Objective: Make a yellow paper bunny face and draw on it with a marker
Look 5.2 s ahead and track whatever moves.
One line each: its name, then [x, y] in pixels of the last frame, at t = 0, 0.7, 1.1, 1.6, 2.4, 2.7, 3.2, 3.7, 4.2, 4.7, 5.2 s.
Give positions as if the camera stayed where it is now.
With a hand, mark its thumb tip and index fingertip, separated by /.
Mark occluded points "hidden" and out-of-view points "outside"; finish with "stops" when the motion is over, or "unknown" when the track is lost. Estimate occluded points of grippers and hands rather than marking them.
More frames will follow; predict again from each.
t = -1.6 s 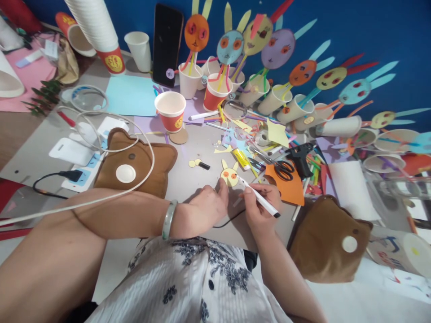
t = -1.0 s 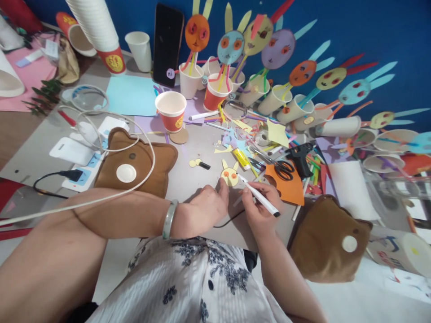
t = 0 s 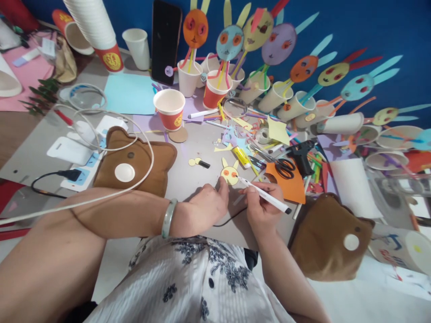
white marker with black end: [265, 195] [264, 197] [262, 196] [259, 195] stops
right hand: [248, 188]/[251, 186] [244, 188]/[248, 187] [244, 186]/[247, 188] [241, 187]/[244, 187] stops

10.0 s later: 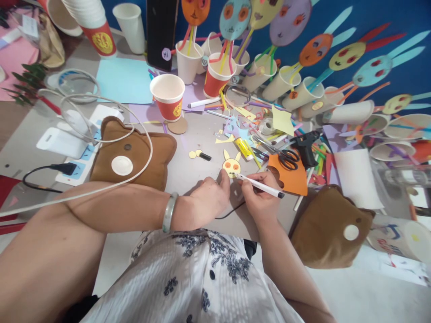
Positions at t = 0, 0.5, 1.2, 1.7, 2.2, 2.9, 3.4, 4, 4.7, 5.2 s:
white marker with black end: [261, 186] [259, 187] [261, 186] [260, 187] [272, 189] [282, 195] [282, 195] [282, 195] [268, 185] [260, 183]
right hand: [245, 179]/[247, 181] [243, 179]/[244, 180] [244, 179]/[246, 180] [244, 179]/[246, 181] [255, 180]/[259, 180] [263, 183]/[269, 183] [262, 183]/[269, 183] [263, 182]/[268, 181] [253, 176]/[256, 175] [244, 175]/[247, 175]

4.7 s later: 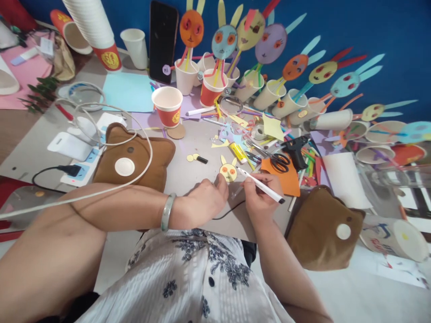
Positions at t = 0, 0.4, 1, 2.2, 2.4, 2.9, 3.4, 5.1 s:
white marker with black end: [261, 186] [253, 184] stops
right hand: [247, 178]/[250, 177] [238, 177]/[242, 177] [237, 177]/[240, 177] stops

